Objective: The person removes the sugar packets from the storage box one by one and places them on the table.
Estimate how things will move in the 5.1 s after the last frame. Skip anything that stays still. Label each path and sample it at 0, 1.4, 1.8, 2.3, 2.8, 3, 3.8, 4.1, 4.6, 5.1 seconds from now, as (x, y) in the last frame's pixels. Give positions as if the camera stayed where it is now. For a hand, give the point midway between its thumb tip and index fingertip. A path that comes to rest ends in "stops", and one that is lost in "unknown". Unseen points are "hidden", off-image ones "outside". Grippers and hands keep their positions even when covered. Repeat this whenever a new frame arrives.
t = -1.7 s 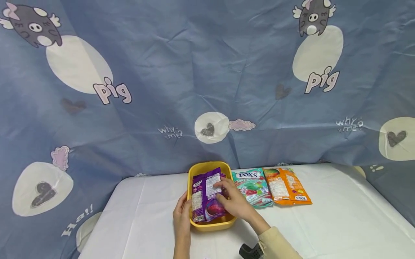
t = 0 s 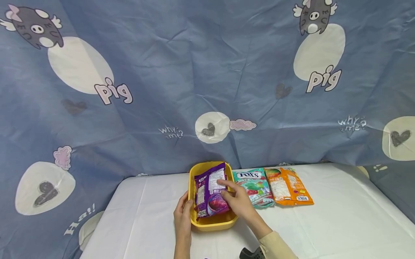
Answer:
purple Fox's candy packet: (211, 191) (223, 187) (227, 188) (234, 189) (238, 190) (239, 190) (247, 196) (249, 198) (252, 201) (255, 205)
right hand: (215, 187) (230, 183) (235, 183) (241, 185) (245, 186) (247, 185) (253, 191) (255, 193) (258, 196) (262, 199)

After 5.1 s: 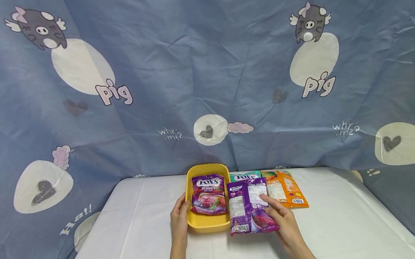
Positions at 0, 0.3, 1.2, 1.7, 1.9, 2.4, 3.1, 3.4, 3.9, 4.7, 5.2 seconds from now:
purple Fox's candy packet: (251, 206) (253, 210) (261, 219) (262, 223) (262, 225) (261, 231) (258, 236) (259, 237) (253, 233) stops
right hand: (258, 201) (261, 203) (267, 212) (267, 215) (267, 217) (267, 222) (265, 226) (266, 225) (271, 219) (244, 200) (228, 195)

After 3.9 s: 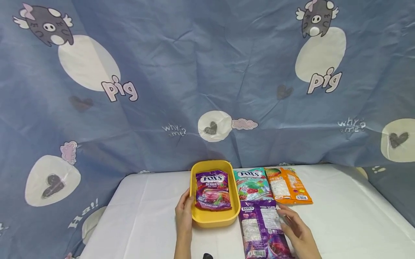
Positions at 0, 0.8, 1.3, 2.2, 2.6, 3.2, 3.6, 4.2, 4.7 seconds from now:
right hand: (274, 215) (248, 196) (232, 191) (226, 187) (218, 188) (212, 187) stops

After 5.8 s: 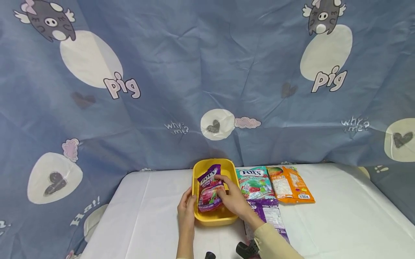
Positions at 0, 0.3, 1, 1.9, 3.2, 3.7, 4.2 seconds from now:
purple Fox's candy packet: (211, 189) (211, 187) (214, 184) (219, 186) (233, 187) (239, 189) (243, 191)
right hand: (211, 182) (212, 181) (219, 180) (225, 181) (239, 183) (246, 184) (251, 185)

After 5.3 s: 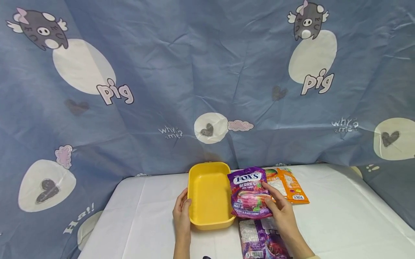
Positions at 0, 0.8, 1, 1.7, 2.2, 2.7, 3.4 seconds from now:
purple Fox's candy packet: (250, 194) (261, 196) (264, 197) (274, 204) (279, 208) (284, 212) (294, 221)
right hand: (260, 189) (271, 192) (274, 193) (285, 199) (289, 202) (295, 206) (305, 213)

